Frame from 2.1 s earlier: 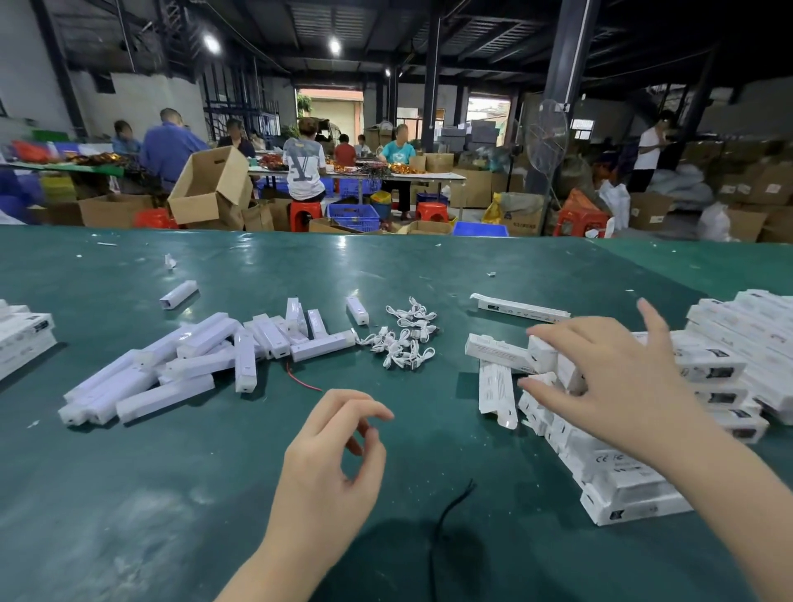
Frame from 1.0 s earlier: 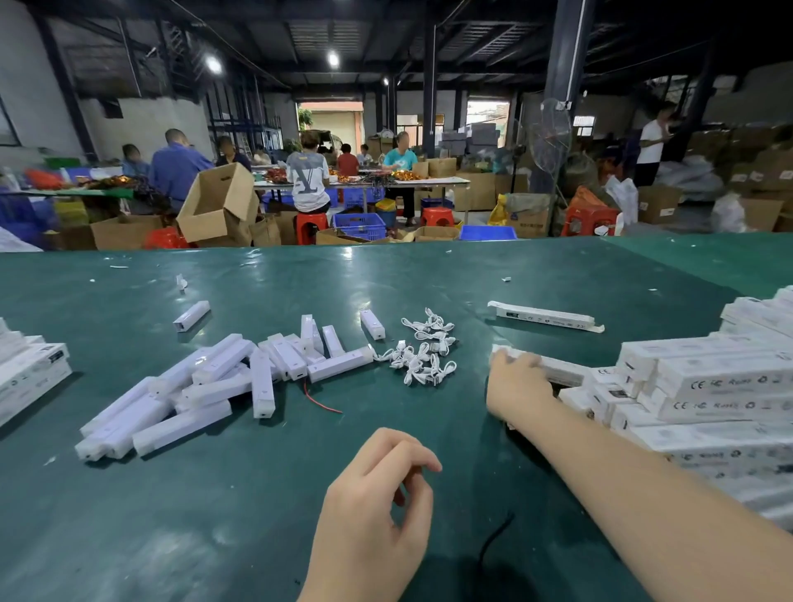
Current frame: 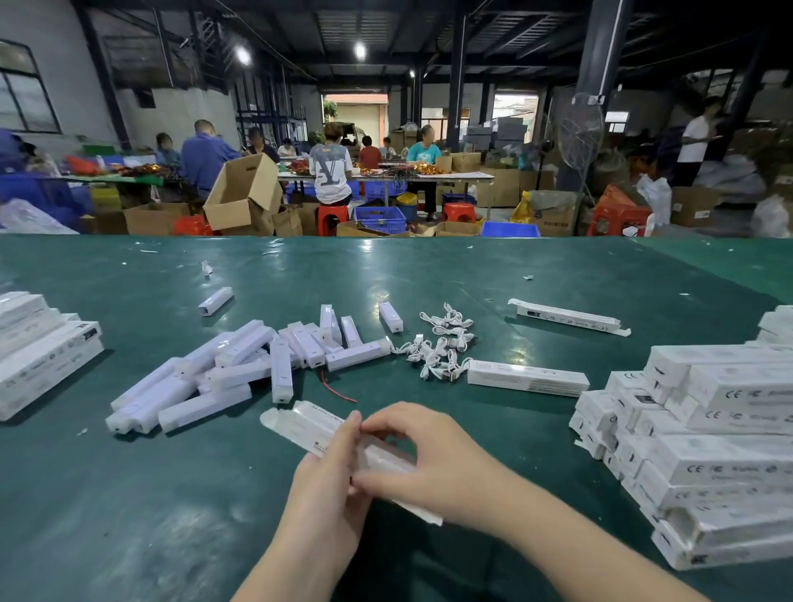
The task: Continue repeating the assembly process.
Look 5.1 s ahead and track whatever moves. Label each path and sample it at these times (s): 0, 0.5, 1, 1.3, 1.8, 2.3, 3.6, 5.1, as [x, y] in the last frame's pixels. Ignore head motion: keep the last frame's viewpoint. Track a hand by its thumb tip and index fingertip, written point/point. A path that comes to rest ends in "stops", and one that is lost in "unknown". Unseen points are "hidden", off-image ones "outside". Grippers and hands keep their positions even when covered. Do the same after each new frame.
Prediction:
long white printed carton: [353, 457] [337, 491] [355, 452] [372, 469] [373, 504] [396, 523] [397, 532] [363, 465]
white LED light bar: [358, 355] [358, 355] [375, 370] [442, 359] [502, 403] [504, 413] [488, 436] [461, 428]
left hand: [366, 414]/[380, 427] [331, 406]/[328, 427] [339, 393]/[355, 398] [365, 388]/[400, 431] [424, 483]/[426, 450] [450, 509]/[462, 461] [461, 510]/[449, 446] [324, 409]/[327, 402]
right hand: [355, 464]/[346, 435] [391, 370]/[365, 331] [386, 366]/[390, 358] [440, 359]/[430, 348] [490, 401]/[487, 404] [457, 427]/[441, 419] [445, 433]/[433, 456] [440, 432]/[433, 428]

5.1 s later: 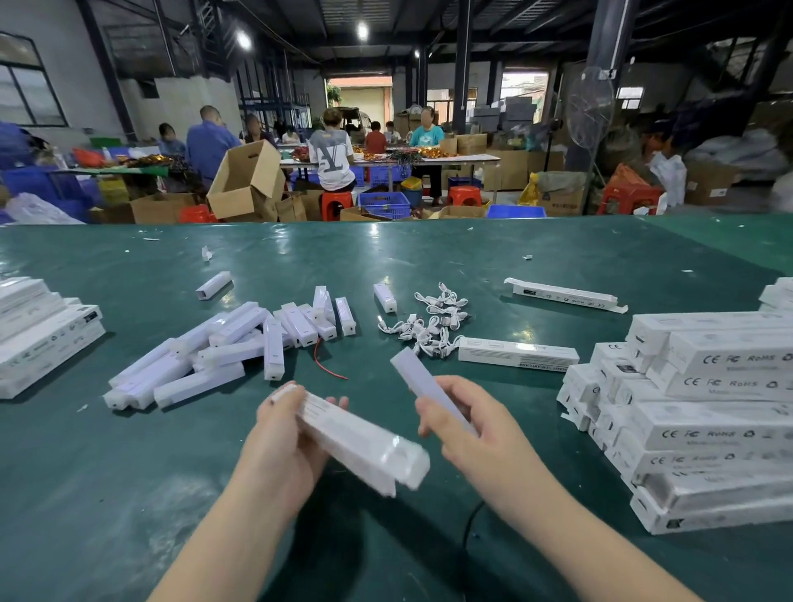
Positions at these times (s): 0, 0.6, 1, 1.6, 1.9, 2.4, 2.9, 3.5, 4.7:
long white printed carton: [349, 437] [315, 402] [289, 416] [318, 419] [401, 385] [426, 414] [337, 355] [314, 361] [417, 405]
white LED light bar: [434, 395] [409, 422] [398, 443] [428, 441] [489, 364] hidden hidden hidden hidden
coiled white cable: hidden hidden hidden hidden hidden hidden [423, 341] [382, 379] [489, 352]
left hand: [309, 382]/[314, 377] [263, 397]/[275, 397] [242, 391]/[239, 393] [264, 356]/[255, 371] [345, 375]/[340, 378] [418, 452]/[404, 454] [313, 350]/[357, 394] [367, 389]/[353, 397] [393, 450]/[375, 448]
right hand: [416, 400]/[409, 397] [397, 441]/[383, 400] [396, 467]/[374, 425] [402, 450]/[409, 414] [460, 366]/[481, 334] [453, 367]/[441, 392] [432, 356]/[421, 332] [389, 403]/[384, 404] [488, 359]/[490, 344]

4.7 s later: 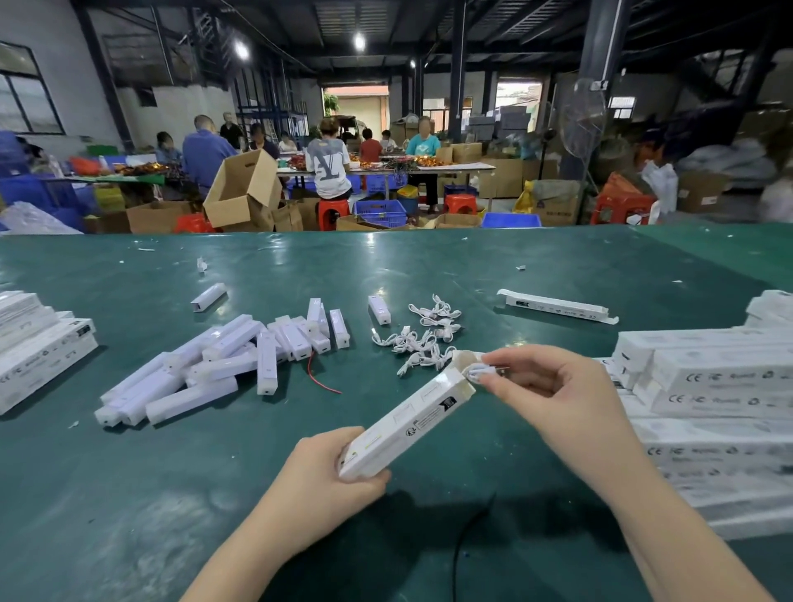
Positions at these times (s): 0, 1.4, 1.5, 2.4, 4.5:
left hand: [384, 468]/[366, 465] [405, 500]/[368, 489] [408, 507]/[372, 499] [405, 527]/[371, 506] unknown
right hand: [477, 377]/[479, 362] [457, 395]/[426, 350] [463, 375]/[454, 340] [467, 383]/[430, 371] unknown

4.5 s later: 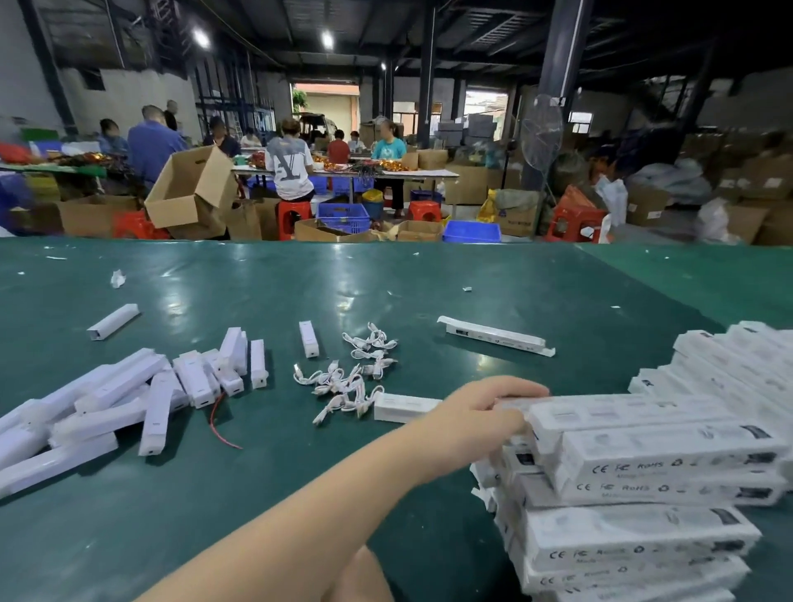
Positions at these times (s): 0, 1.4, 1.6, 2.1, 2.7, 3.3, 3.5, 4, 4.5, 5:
long white printed carton: [496, 335] hidden [339, 420] [323, 475] [325, 500] [324, 512] [327, 518] [348, 527] [344, 542] [346, 547]

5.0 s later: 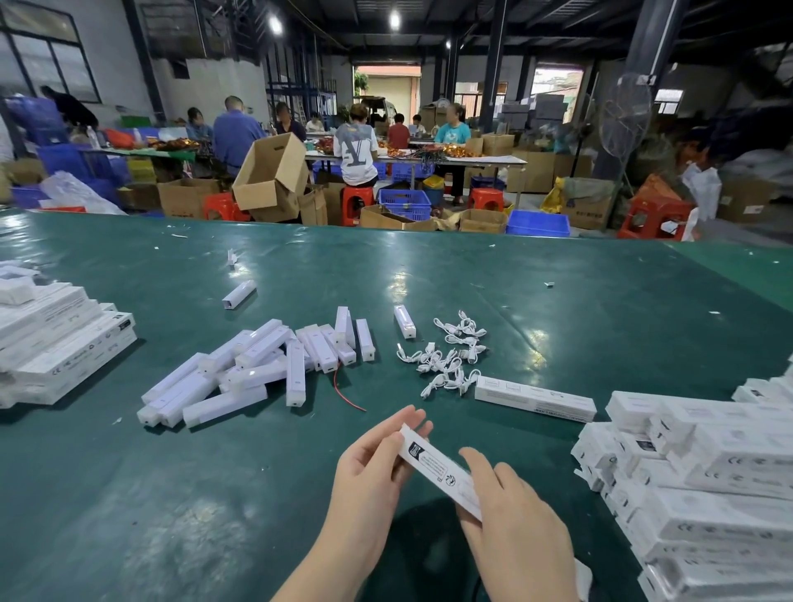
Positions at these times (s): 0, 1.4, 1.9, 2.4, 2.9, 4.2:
long white printed carton: [477, 496] [302, 384] [259, 387] [359, 395] [361, 399] [368, 416]
white LED light bar: [295, 374] [295, 374] [312, 356] [442, 314] [428, 342] [412, 364]
left hand: [401, 438]/[425, 416] [329, 384]/[321, 389] [277, 382]/[278, 390] [351, 439]/[346, 426] [355, 435]/[354, 421] [376, 427]/[354, 449]
right hand: [447, 488]/[453, 427] [380, 347]/[370, 366] [297, 384]/[301, 376] [496, 295]/[476, 293] [474, 310]/[460, 322] [424, 324]/[424, 332]

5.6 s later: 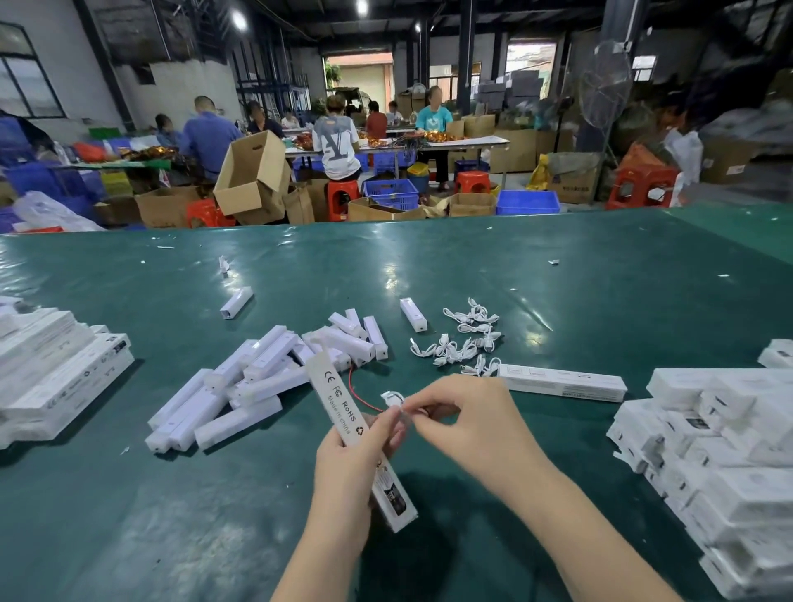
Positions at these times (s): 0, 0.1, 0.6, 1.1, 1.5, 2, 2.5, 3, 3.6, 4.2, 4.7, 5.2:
long white printed carton: [359, 441] [362, 446] [370, 455] [365, 448] [361, 443] [376, 454] [392, 405] [416, 438] [391, 423] [363, 413] [385, 419] [379, 425]
coiled white cable: [396, 403] [395, 405] [417, 445] [452, 377] [406, 407] [421, 449] [465, 374] [456, 400] hidden hidden hidden hidden
left hand: [398, 409]/[386, 427] [399, 409]/[386, 428] [423, 452]/[407, 442] [417, 438]/[390, 445] [419, 411]/[408, 410] [421, 435]/[436, 451] [418, 434]/[399, 450] [418, 442]/[396, 466] [400, 433]/[372, 460] [384, 426]/[381, 454] [382, 434]/[366, 458] [385, 436]/[370, 457]
right hand: [417, 415]/[397, 409] [413, 421]/[391, 416] [410, 489]/[391, 426] [460, 394]/[465, 376] [408, 427]/[413, 399] [424, 475]/[399, 428] [466, 391]/[468, 370] [443, 414]/[447, 402] [450, 387]/[416, 382] [357, 434]/[345, 368] [408, 380]/[395, 361] [402, 393]/[385, 372]

